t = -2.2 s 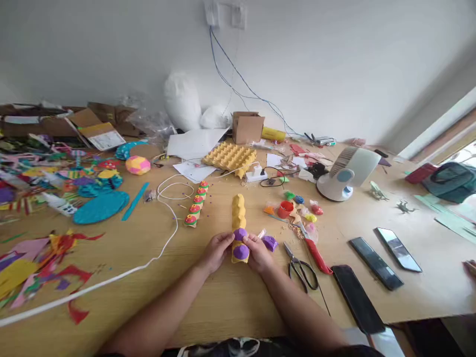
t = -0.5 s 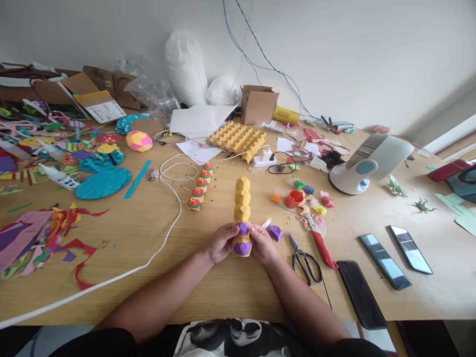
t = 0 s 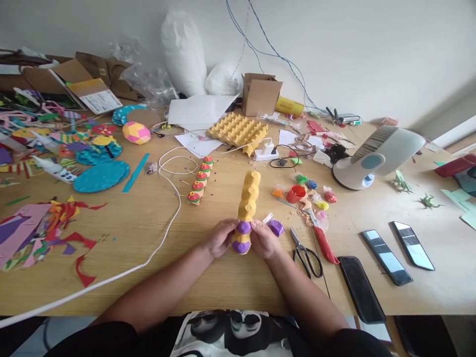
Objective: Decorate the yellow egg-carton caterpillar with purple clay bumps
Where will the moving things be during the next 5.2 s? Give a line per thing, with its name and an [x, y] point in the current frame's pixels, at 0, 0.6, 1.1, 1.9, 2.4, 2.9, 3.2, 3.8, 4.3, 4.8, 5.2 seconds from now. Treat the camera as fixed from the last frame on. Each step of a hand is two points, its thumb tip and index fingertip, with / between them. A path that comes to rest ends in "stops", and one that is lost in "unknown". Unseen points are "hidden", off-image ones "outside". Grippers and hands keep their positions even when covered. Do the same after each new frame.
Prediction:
right hand: [251, 223]/[247, 227] [250, 224]/[247, 227] [250, 218]/[246, 221] [253, 214]/[245, 221] [245, 225]/[246, 212] [244, 227]/[244, 216] [244, 226]/[245, 216] [246, 223]/[249, 220] [248, 221]/[249, 219] stops

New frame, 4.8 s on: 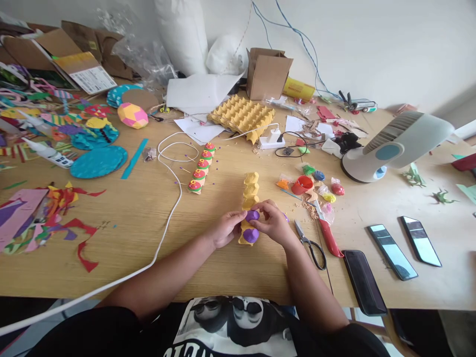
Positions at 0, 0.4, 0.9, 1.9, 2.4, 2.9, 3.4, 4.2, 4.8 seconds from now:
left hand: [248, 212]/[254, 215] [246, 209]/[254, 214] [241, 208]/[243, 210] [242, 206]/[249, 206] [243, 207]/[249, 209] [246, 210]/[248, 210] [241, 204]/[249, 207] [235, 201]/[235, 208] [228, 197]/[230, 192]
right hand: [250, 221]/[251, 211] [248, 219]/[250, 209] [258, 205]/[256, 209] [253, 210]/[259, 206] [248, 217]/[259, 209] [252, 210]/[257, 209] [248, 215]/[254, 204] [245, 217]/[243, 208] [267, 212]/[272, 197]

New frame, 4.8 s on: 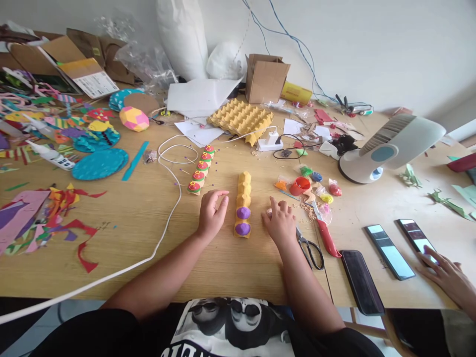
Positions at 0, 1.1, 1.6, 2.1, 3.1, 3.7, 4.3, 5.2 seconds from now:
small plastic bag of purple clay: hidden [267, 211] [243, 212] [242, 214] [251, 218] stops
left hand: [226, 198]/[228, 193] [240, 209]/[243, 204] [241, 214]/[243, 207] [239, 207]/[242, 207] [241, 211]/[241, 215] stops
right hand: [266, 213]/[271, 198] [258, 207]/[258, 197] [253, 220]/[245, 211] [251, 220]/[243, 213] [239, 222]/[245, 201] stops

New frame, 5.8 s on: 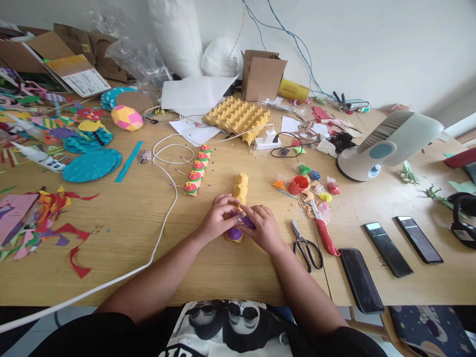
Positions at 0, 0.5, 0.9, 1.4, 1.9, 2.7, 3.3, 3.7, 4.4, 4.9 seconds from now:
left hand: [241, 215]/[240, 215] [240, 213]/[237, 210] [239, 212]/[240, 212] [242, 215]/[244, 211] [242, 218]/[243, 215] [241, 217]/[243, 210] [239, 216]/[239, 216] [237, 214]/[237, 214] [237, 217]/[231, 200] [239, 217]/[235, 201]
right hand: [239, 225]/[238, 205] [238, 225]/[237, 206] [242, 219]/[244, 198] [245, 220]/[245, 198] [247, 223]/[242, 200] [243, 219]/[244, 206] [241, 222]/[239, 207] [240, 221]/[242, 205] [243, 216]/[246, 207] [241, 219]/[242, 208]

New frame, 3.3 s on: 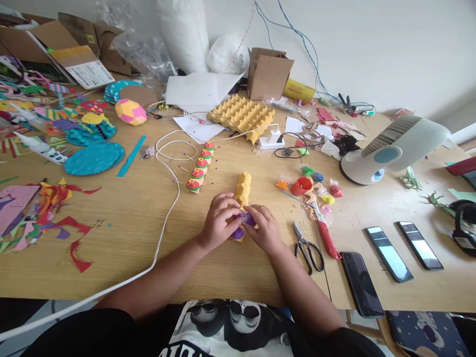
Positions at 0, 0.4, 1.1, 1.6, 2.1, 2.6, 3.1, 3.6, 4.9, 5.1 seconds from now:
small plastic bag of purple clay: [248, 218] [250, 216] [254, 213] [251, 215] [252, 213] [255, 216] [252, 221] hidden [277, 214] [277, 214]
small piece of purple clay: hidden hidden [233, 202] [236, 202] [233, 199] [236, 201] [237, 205] [245, 206] [245, 213] [242, 213]
left hand: [242, 215]/[242, 215] [240, 214]/[240, 213] [240, 216]/[235, 200] [241, 217]/[238, 200] [240, 215]/[234, 196] [242, 218]/[237, 198] [243, 218]/[238, 203] [234, 215]/[246, 205] [240, 213]/[245, 209] [241, 214]/[245, 209]
right hand: [243, 221]/[242, 207] [242, 220]/[245, 205] [245, 216]/[249, 207] [244, 219]/[245, 207] [245, 219]/[246, 206] [250, 214]/[247, 217] [252, 214]/[248, 220] [269, 206]/[268, 203] [251, 214]/[251, 207] [254, 210]/[253, 211]

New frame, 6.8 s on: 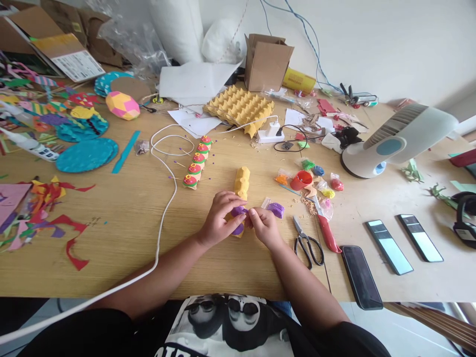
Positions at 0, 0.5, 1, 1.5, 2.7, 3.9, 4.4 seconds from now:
left hand: [244, 214]/[247, 204] [243, 213]/[244, 204] [242, 212]/[244, 211] [241, 212]/[239, 221] [229, 196]/[231, 187] [239, 202]/[238, 193] [238, 201]/[237, 194]
right hand: [249, 208]/[246, 225] [247, 209]/[247, 217] [247, 209]/[247, 222] [244, 212]/[248, 229] [249, 202]/[246, 204] stops

